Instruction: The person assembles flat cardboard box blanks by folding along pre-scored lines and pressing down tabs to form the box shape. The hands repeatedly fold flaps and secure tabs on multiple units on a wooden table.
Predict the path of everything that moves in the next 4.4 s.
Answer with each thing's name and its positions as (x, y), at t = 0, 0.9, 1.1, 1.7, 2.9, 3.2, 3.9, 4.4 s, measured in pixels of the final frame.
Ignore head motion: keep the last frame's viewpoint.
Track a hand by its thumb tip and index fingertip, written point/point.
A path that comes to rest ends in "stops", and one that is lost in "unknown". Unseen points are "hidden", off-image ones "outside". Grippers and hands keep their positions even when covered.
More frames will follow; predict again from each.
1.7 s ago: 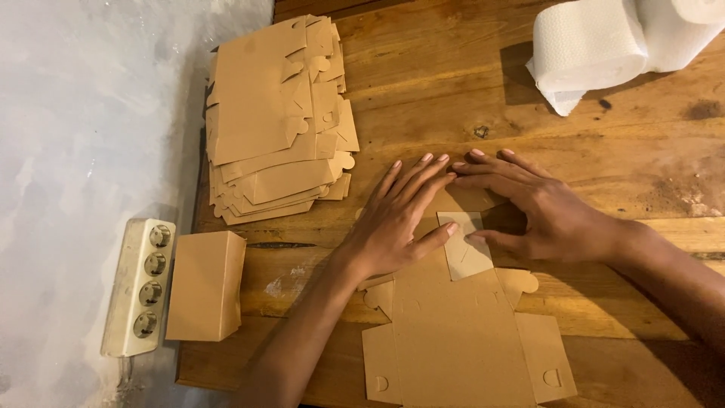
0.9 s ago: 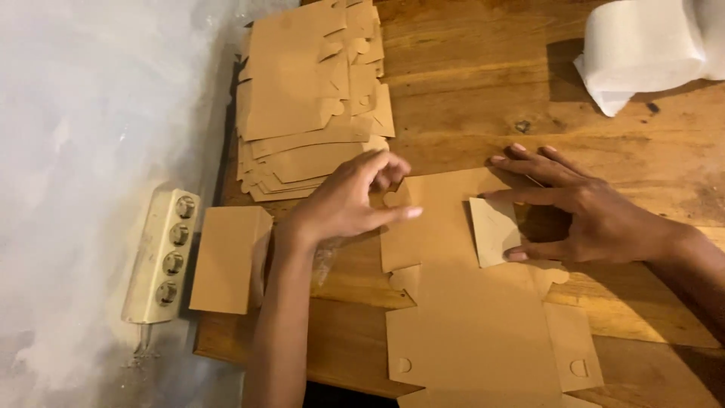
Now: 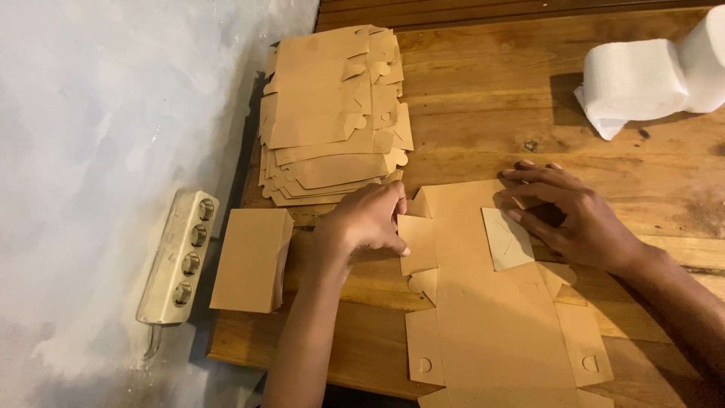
left hand: (403, 259)/(400, 221) (428, 237)/(435, 204) (453, 245)/(454, 208) (451, 232)/(467, 218) (449, 253)/(455, 213) (446, 230)/(451, 205) (451, 253)/(456, 208) (455, 265)/(456, 209)
right hand: (512, 215)/(501, 190) (529, 240)/(507, 204) (522, 222)/(510, 198) (539, 244)/(487, 212) (535, 248)/(481, 237) stops

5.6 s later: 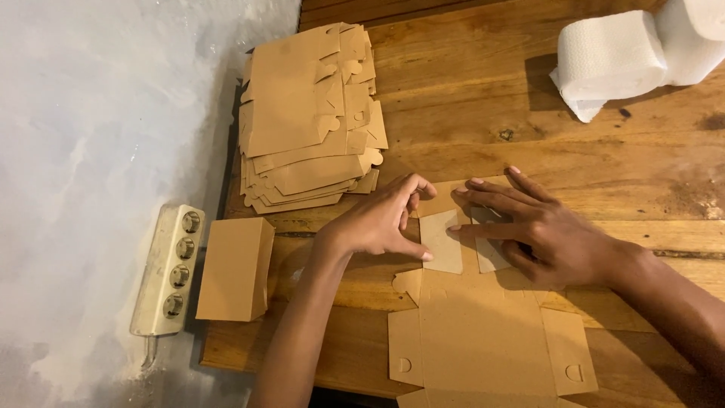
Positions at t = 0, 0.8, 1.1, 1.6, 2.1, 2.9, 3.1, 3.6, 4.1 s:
left hand: (430, 263)/(431, 202) (427, 240)/(430, 201) (426, 215)/(429, 200) (427, 252)/(429, 208) (427, 272)/(435, 204) (425, 225)/(430, 199) (425, 223)/(431, 203) (434, 271)/(431, 215) (426, 250)/(425, 214)
right hand: (512, 237)/(451, 233) (510, 239)/(452, 233) (509, 238)/(452, 234) (503, 239)/(451, 231) (507, 237)/(452, 234) (507, 239)/(453, 233) (495, 237)/(459, 212) (499, 239)/(473, 217) (493, 244)/(472, 225)

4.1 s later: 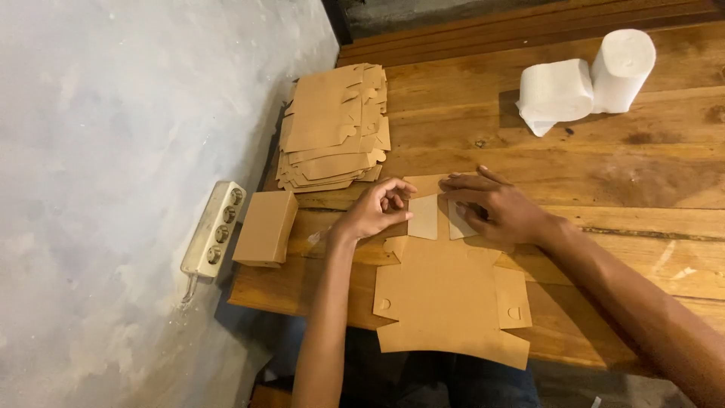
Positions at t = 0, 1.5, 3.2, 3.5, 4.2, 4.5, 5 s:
flat brown cardboard box blank: (447, 257) (430, 248) (492, 285) (489, 278) (466, 241) (461, 235) (455, 228)
left hand: (411, 221)/(412, 195) (382, 218)/(389, 233) unknown
right hand: (457, 211)/(443, 198) (496, 219)/(470, 188) (560, 242)/(564, 226) (557, 226)/(563, 209) (535, 179)/(534, 217) (550, 194)/(553, 221) (514, 208)/(507, 213)

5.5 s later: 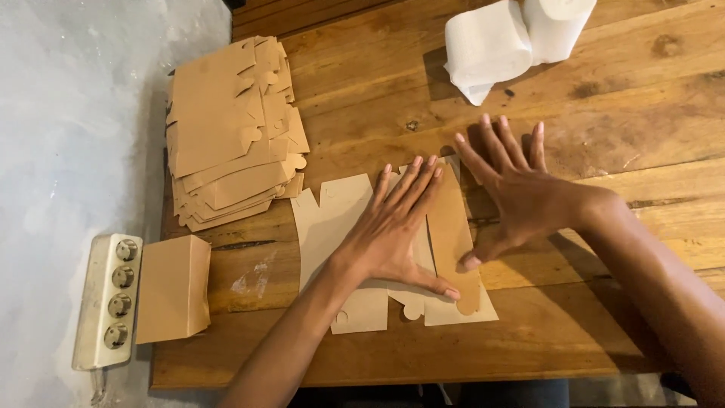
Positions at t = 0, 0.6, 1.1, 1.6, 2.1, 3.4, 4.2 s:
left hand: (453, 302)/(442, 169) (455, 297)/(440, 174) (455, 295)/(433, 217) (455, 293)/(433, 215) (455, 293)/(435, 209) (455, 292)/(436, 206) (456, 293)/(436, 202)
right hand: (465, 273)/(453, 132) (461, 250)/(453, 131) (453, 186)/(472, 110) (458, 243)/(479, 114) (463, 277)/(451, 139) (458, 253)/(445, 139) (454, 250)/(436, 142)

